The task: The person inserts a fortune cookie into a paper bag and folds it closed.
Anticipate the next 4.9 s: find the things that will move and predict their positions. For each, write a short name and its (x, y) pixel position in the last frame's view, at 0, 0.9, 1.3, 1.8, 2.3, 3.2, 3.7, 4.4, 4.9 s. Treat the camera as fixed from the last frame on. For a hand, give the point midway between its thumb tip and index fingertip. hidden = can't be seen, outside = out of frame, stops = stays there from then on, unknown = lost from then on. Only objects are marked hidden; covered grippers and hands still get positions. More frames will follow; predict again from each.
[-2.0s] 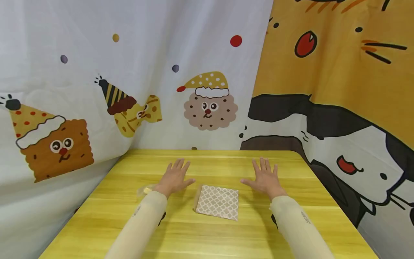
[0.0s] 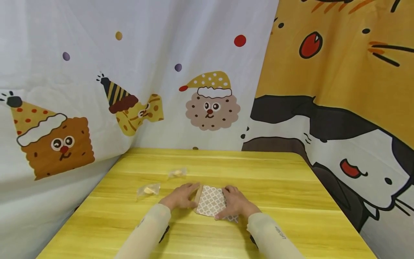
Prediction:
left hand: (199, 196) (198, 198) (200, 192) (203, 196) (202, 199) (202, 193) (201, 195) (145, 177) (138, 187)

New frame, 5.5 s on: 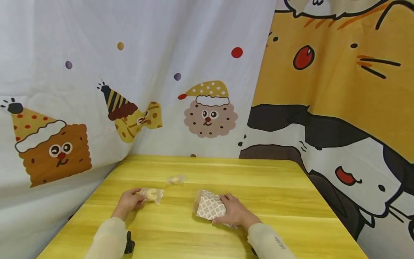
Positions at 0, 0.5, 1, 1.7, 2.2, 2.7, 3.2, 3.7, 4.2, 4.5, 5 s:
fortune cookie in clear wrapper: (151, 195) (173, 188) (189, 196) (197, 203) hidden hidden hidden hidden hidden hidden hidden
left hand: (143, 194) (166, 188) (182, 195) (192, 203) (195, 205) (199, 207) (187, 197) (163, 182) (165, 179) (167, 179) (171, 183)

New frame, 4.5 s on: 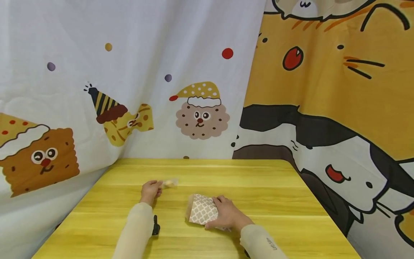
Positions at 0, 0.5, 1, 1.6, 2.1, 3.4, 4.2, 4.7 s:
patterned paper bag: (208, 212) (208, 212) (208, 212) (209, 211) (208, 210) (208, 211) (209, 213) (206, 198)
fortune cookie in clear wrapper: (168, 183) (170, 182) (171, 183) (178, 194) (183, 202) hidden hidden hidden
left hand: (159, 182) (164, 186) (164, 185) (170, 195) (177, 204) (191, 204) (197, 210) unknown
right hand: (210, 212) (210, 212) (210, 212) (210, 212) (209, 211) (210, 212) (205, 210) (209, 189)

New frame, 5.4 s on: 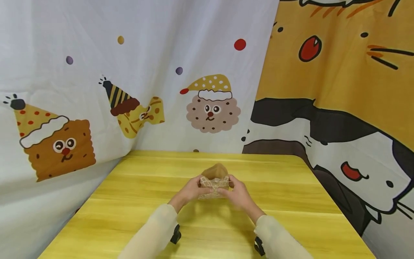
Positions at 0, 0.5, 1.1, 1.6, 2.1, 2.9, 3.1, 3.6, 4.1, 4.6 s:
patterned paper bag: (214, 184) (216, 187) (213, 187) (215, 191) (215, 194) (211, 195) (214, 196) (213, 197) (215, 197) (212, 200)
left hand: (214, 185) (214, 186) (212, 180) (209, 181) (211, 183) (209, 178) (213, 178) (213, 180) (209, 182) (205, 180)

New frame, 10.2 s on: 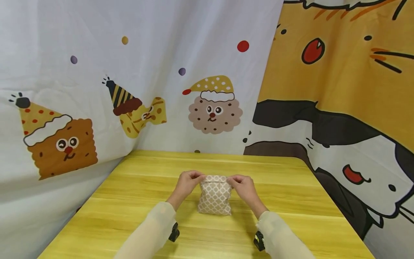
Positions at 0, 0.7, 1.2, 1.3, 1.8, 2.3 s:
patterned paper bag: (215, 195) (217, 199) (215, 200) (216, 200) (214, 198) (216, 206)
left hand: (206, 178) (211, 184) (212, 185) (213, 184) (209, 181) (206, 184)

